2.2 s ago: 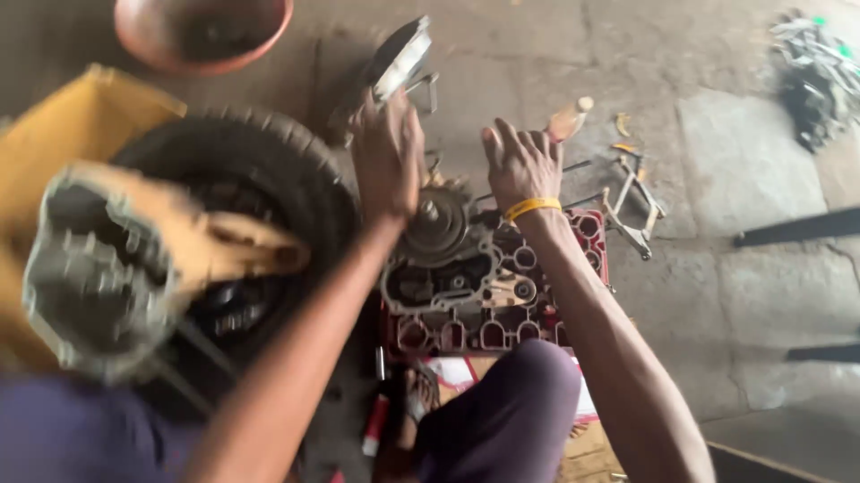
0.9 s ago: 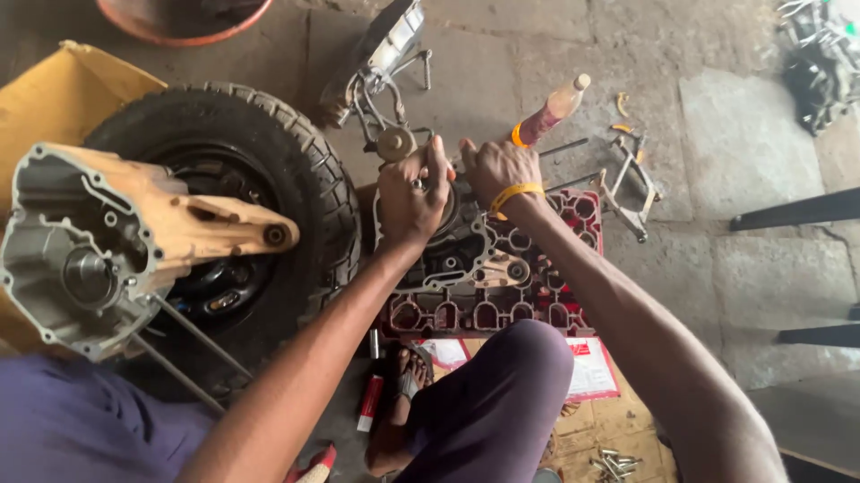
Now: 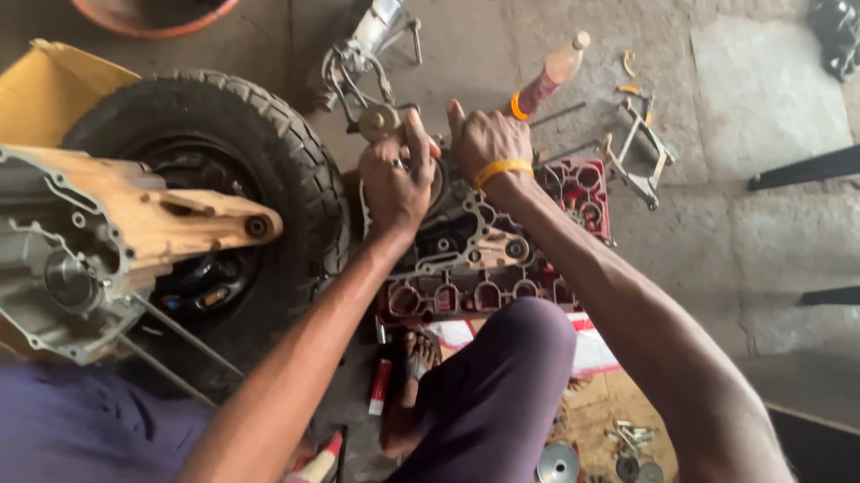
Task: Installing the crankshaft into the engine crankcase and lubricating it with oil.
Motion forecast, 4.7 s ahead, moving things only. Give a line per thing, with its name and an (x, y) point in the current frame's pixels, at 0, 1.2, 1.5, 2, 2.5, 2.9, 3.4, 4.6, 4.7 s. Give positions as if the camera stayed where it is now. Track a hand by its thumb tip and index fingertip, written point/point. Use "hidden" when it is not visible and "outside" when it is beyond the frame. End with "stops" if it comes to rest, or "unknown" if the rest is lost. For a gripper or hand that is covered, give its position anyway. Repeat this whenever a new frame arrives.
steel crankshaft with bearing and connecting rod: (427, 185) (483, 189) (481, 175) (479, 152) (503, 156) (483, 168) (434, 185) (517, 227) (530, 234)
crankcase half with starter motor and long studs: (450, 241) (477, 204) (481, 196) (472, 190) (475, 180) (457, 182) (445, 215) (474, 251) (459, 252)
left hand: (422, 118)/(437, 145) (512, 188)/(516, 149) (520, 169)/(531, 148) (495, 185)/(502, 149) (503, 181)/(520, 157) (466, 157)/(479, 132) (417, 180)/(414, 146) (479, 244)/(493, 224) (488, 247)/(507, 229)
right hand: (458, 107)/(479, 150) (545, 230)/(525, 224) (549, 228)/(524, 223) (549, 226)/(527, 226) (546, 235)/(528, 230) (538, 262)/(523, 244) (566, 282)/(520, 263) (548, 330)/(515, 299) (508, 364)/(485, 332)

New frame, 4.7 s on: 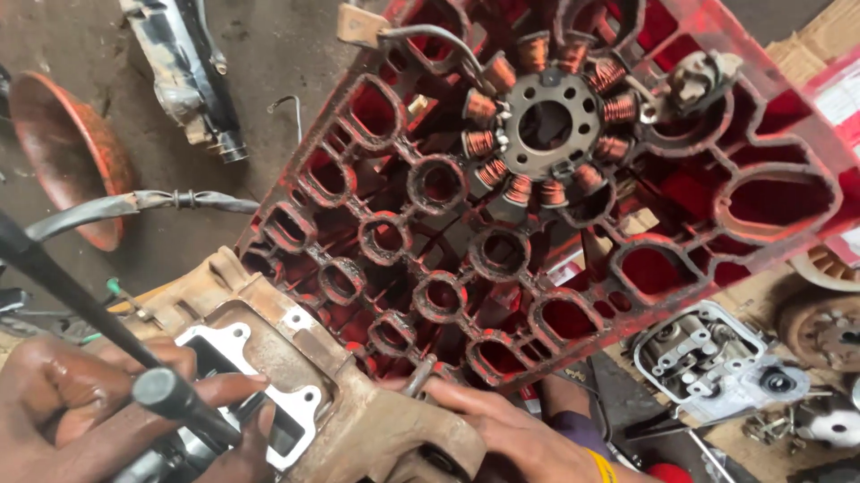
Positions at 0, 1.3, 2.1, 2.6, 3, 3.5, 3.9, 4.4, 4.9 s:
steel crankshaft with bearing and connecting rod: (181, 449) outside (223, 365) (231, 385) (234, 399) (234, 392) (228, 385) (239, 381) outside
crankcase half with starter motor and long studs: (282, 389) outside (271, 464) (310, 428) (314, 436) (302, 455) (324, 400) (320, 425) (279, 460)
left hand: (247, 418)/(225, 384) outside (63, 409)/(79, 370) (81, 405)/(172, 325) (80, 412)/(170, 332) (63, 437)/(160, 349) (90, 380)/(176, 306) (82, 409)/(169, 324) outside
right hand: (480, 454)/(426, 416) outside (110, 351)/(176, 308) (109, 381)/(192, 348) (80, 404)/(184, 368) (87, 408)/(191, 370) (86, 412)/(181, 369) outside outside

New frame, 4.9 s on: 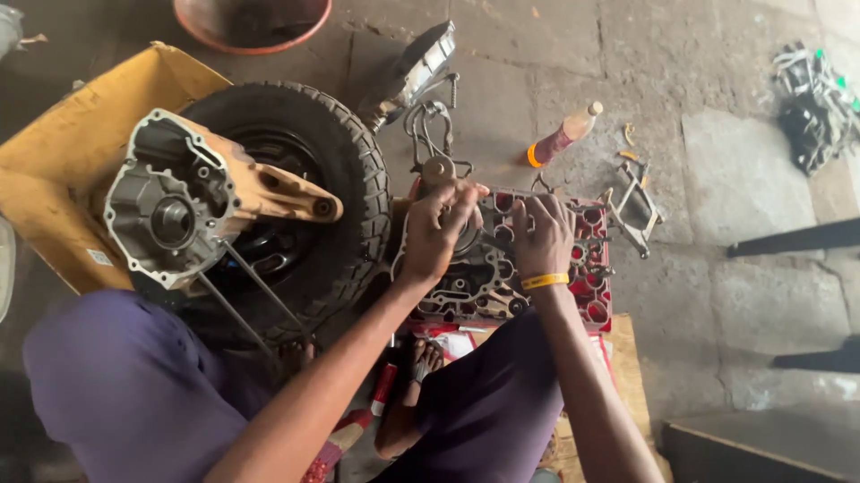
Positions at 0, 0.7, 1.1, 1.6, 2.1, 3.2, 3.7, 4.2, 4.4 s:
steel crankshaft with bearing and connecting rod: (462, 228) (498, 222) (509, 211) (502, 206) (486, 207) (491, 216) stops
red and cream knitted rag: (333, 449) (333, 449) hidden hidden hidden (323, 474) (357, 430) (395, 394) (352, 458)
red-headed mallet: hidden hidden hidden hidden hidden hidden (167, 404) (167, 404) (141, 414)
left hand: (456, 185)/(469, 191) (489, 174)/(488, 204) (471, 182)/(470, 195) (450, 192)/(440, 179) (420, 199)/(411, 169) outside outside outside (123, 474)/(107, 461)
right hand: (521, 202)/(519, 211) (533, 225)/(543, 219) (537, 235)/(544, 211) (549, 236)/(550, 203) (555, 239)/(554, 198) outside outside/(478, 445) (393, 375)/(373, 359) (399, 410)/(395, 369)

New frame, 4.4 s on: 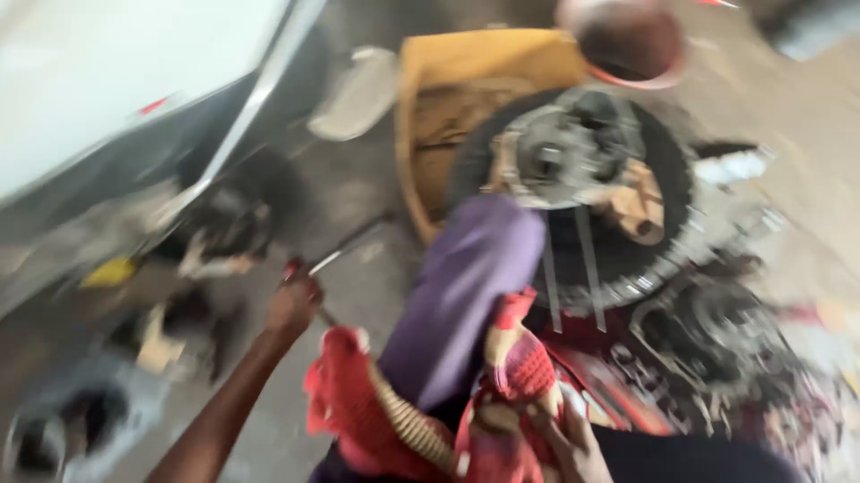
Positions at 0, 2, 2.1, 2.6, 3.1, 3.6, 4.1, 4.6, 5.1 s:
steel crankshaft with bearing and connecting rod: (726, 326) (726, 326) (726, 326) (743, 321) (734, 316) (733, 315) (740, 316) stops
red and cream knitted rag: (470, 409) hidden (481, 425) (590, 441) stops
red-headed mallet: (329, 258) hidden hidden (782, 406) (771, 390) (783, 366) (770, 314) (776, 317) (731, 409)

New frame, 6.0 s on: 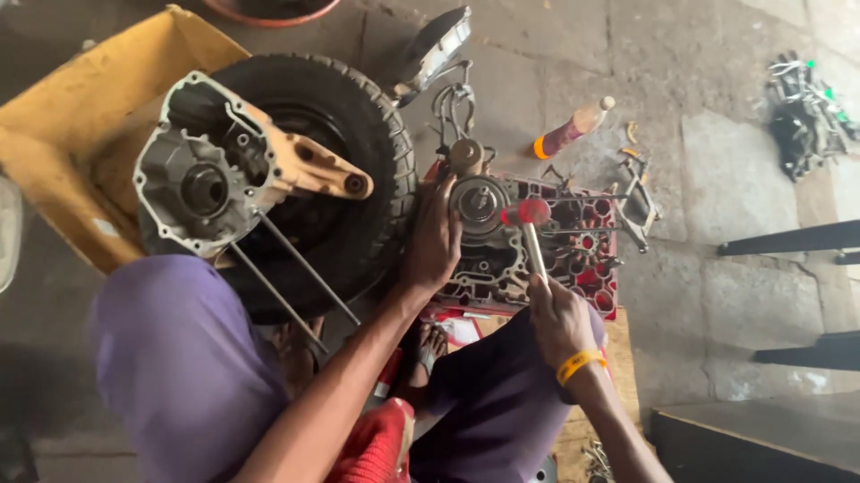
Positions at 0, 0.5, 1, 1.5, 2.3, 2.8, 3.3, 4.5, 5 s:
red-headed mallet: (533, 250) (545, 234) (527, 215) (501, 180) (459, 235) (526, 253) (538, 244) hidden hidden
left hand: (454, 214)/(449, 182) (452, 218)/(448, 182) (451, 213)/(443, 177) (452, 212)/(435, 173) (411, 221)/(406, 182) (480, 197)/(485, 184) (488, 196)/(485, 187) (498, 220)/(498, 222) (505, 188)/(502, 199)
right hand: (540, 278)/(531, 308) (543, 264)/(538, 275) (529, 238)/(533, 264) (522, 201)/(538, 236) (470, 270)/(478, 282) (534, 284)/(528, 315) (543, 274)/(537, 301) unknown

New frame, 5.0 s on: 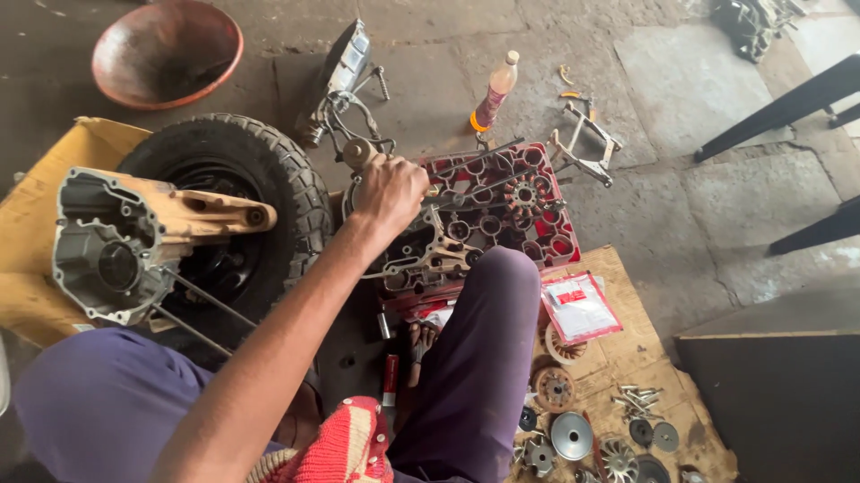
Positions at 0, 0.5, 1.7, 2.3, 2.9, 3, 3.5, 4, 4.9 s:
steel crankshaft with bearing and connecting rod: (374, 201) (390, 203) (388, 210) (387, 211) (393, 216) (393, 217) (387, 217) stops
left hand: (404, 175)/(406, 186) (389, 169)/(396, 166) (375, 161)/(392, 169) (371, 162)/(388, 178) (389, 174)/(394, 178) (386, 173)/(393, 181) (376, 168)/(389, 182) (376, 165)/(388, 177) (382, 178)/(391, 183)

